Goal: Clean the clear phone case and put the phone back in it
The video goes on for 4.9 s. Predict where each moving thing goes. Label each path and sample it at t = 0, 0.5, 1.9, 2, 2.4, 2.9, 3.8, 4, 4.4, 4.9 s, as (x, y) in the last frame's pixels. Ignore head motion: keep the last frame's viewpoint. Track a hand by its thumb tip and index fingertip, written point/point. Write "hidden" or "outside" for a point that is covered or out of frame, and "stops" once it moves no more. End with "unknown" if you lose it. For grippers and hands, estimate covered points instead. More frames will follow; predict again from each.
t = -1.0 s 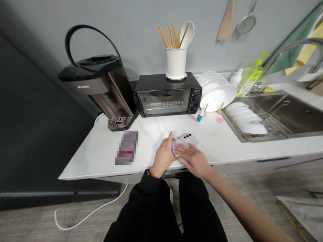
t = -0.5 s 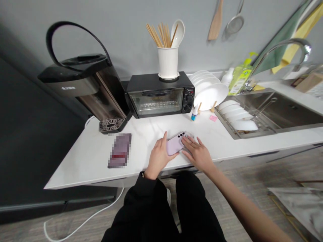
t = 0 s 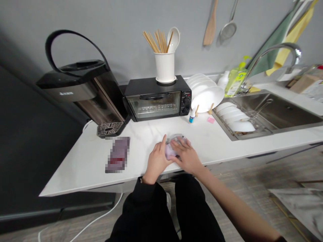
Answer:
white cleaning wipe: (178, 140) (171, 147) (187, 145) (185, 140) (186, 141) (187, 142) (185, 143) (171, 145) (178, 141) (170, 146)
right hand: (171, 161)/(171, 148) (167, 170)/(166, 153) (177, 161)/(174, 148) (178, 155)/(178, 142) (177, 156)/(175, 145) (178, 160)/(178, 146) (174, 161)/(174, 147) (166, 167)/(166, 150) (169, 160)/(170, 144) (165, 166)/(165, 150)

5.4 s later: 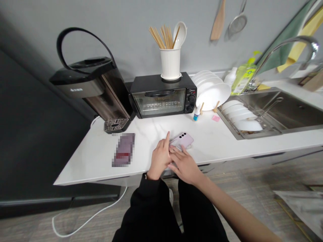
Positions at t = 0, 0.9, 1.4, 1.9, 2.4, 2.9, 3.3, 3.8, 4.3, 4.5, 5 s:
white cleaning wipe: (174, 143) (173, 143) (173, 143) (173, 144) (175, 145) (174, 145) (173, 144) (172, 147) (177, 145) (183, 139) (185, 138)
right hand: (170, 162)/(168, 151) (166, 163)/(167, 147) (169, 163)/(168, 147) (170, 162)/(168, 148) (174, 161)/(171, 148) (175, 160)/(172, 147) (170, 162)/(168, 149) (171, 163)/(168, 149) (174, 161)/(171, 148) (176, 149)/(176, 137) (174, 152)/(175, 139)

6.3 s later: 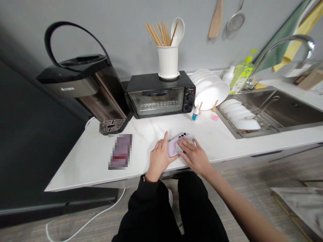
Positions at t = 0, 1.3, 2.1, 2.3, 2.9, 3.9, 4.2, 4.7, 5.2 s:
white cleaning wipe: (182, 143) (173, 143) (183, 139) (176, 143) (188, 139) (180, 144) (196, 135) (176, 141) (175, 139)
left hand: (176, 153)/(167, 132) (171, 151)/(168, 132) (176, 153)/(167, 132) (173, 153)/(168, 133) (172, 144)/(172, 139) (175, 155)/(171, 142) stops
right hand: (179, 154)/(176, 143) (169, 163)/(165, 151) (180, 148)/(178, 137) (176, 156)/(170, 146) (187, 139)/(182, 135) (182, 153)/(177, 141) (200, 136)/(192, 130) (172, 156)/(171, 141) (172, 156)/(172, 138)

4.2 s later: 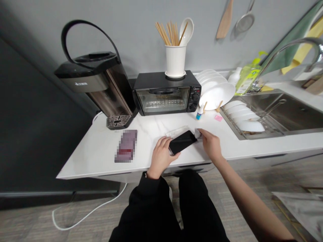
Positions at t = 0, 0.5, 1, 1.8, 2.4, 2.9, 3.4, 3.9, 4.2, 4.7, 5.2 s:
white cleaning wipe: (198, 134) (179, 138) (178, 137) (175, 145) (186, 134) (179, 139) (173, 145) (174, 145) (191, 136) (188, 138) (190, 135)
right hand: (202, 135)/(195, 129) (174, 153)/(174, 139) (174, 153)/(176, 136) (175, 157)/(174, 139) (173, 154)/(176, 135) (171, 154)/(175, 134) (171, 163)/(174, 140) (171, 161)/(174, 139) (173, 157)/(177, 138) (174, 162)/(179, 140) (174, 158)/(179, 137)

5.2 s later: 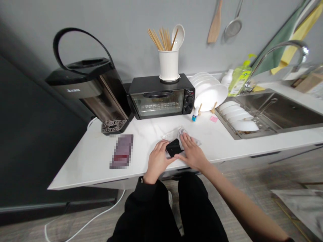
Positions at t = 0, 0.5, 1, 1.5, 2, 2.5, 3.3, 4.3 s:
white cleaning wipe: (186, 138) (177, 142) (171, 148) (184, 136) (170, 145) (179, 139) (187, 141) (181, 141)
left hand: (174, 155)/(170, 144) (172, 155)/(170, 144) (173, 155)/(170, 144) (174, 155)/(170, 144) (171, 155)/(171, 149) (170, 155)/(171, 150) (182, 141)/(179, 134) (174, 148)/(172, 146)
right hand: (171, 162)/(175, 140) (168, 158)/(170, 140) (169, 160)/(170, 141) (189, 143)/(184, 136) (181, 158)/(173, 140) (181, 157)/(172, 140) (189, 140)/(185, 138) (185, 146)/(179, 140)

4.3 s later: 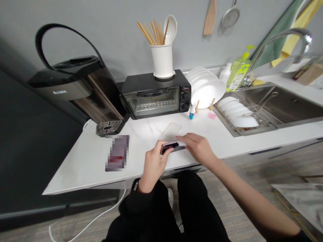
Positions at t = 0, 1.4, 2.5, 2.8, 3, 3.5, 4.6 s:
lilac smartphone: (172, 146) (178, 141) (172, 141) (172, 143) (168, 136) (170, 143) (175, 150)
white cleaning wipe: (178, 141) (184, 148) (188, 143) (189, 146) (180, 154) (189, 143) (178, 140)
left hand: (170, 149)/(168, 146) (179, 149)/(172, 137) (168, 140)/(161, 135) (169, 137)/(163, 132) (170, 134)/(166, 130) (170, 146)/(168, 144) (176, 152)/(176, 150)
right hand: (182, 146)/(176, 139) (181, 143)/(180, 141) (184, 140)/(181, 141) (181, 143)/(179, 144) (177, 144)/(174, 149) (187, 137)/(185, 140) (180, 147)/(173, 136)

